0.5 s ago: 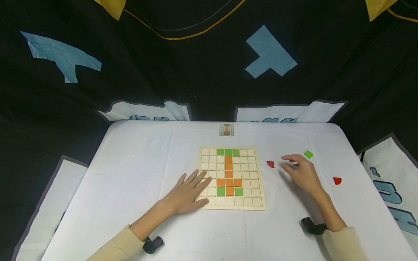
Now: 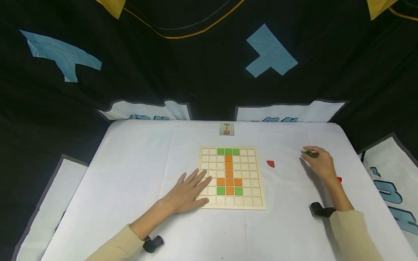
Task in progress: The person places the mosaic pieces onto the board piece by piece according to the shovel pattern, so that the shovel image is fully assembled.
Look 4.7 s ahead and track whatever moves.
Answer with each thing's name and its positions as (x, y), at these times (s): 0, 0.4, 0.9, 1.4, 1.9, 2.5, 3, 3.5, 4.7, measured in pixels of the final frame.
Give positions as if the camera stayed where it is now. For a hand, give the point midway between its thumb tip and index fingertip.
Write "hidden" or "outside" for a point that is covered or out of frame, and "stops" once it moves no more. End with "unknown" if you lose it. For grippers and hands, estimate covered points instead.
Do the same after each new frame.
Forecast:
green square mosaic tile: (308, 153) (309, 154) (302, 154) (278, 158) (252, 175) (233, 198) (231, 201) stops
right hand: (297, 151) (301, 152) (296, 153) (272, 157) (245, 174) (227, 197) (225, 200) (223, 200) (257, 170)

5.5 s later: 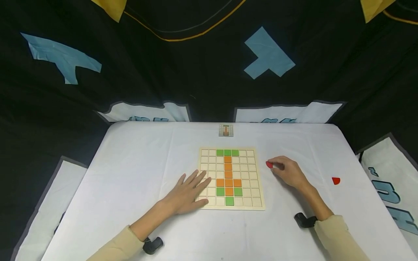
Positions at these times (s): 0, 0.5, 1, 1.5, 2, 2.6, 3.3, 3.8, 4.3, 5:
red quarter-circle mosaic tile: (269, 165) (265, 166) (245, 177) (227, 197) (223, 202) stops
right hand: (265, 165) (260, 166) (240, 178) (221, 196) (218, 201) (216, 201) (215, 201) (214, 200) (219, 199) (274, 182)

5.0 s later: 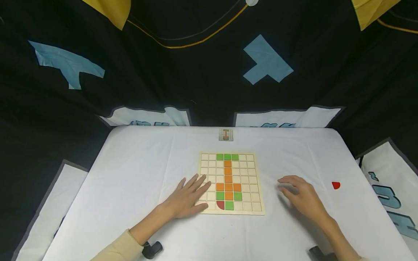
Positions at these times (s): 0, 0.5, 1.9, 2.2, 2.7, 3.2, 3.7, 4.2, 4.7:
red quarter-circle mosaic tile: (336, 185) (336, 185) (335, 185) (324, 182) (291, 179) (258, 190) (243, 202) (239, 205) (237, 206)
right hand: (273, 185) (321, 179) (326, 185) (315, 183) (283, 181) (252, 191) (236, 201) (233, 204) (231, 205)

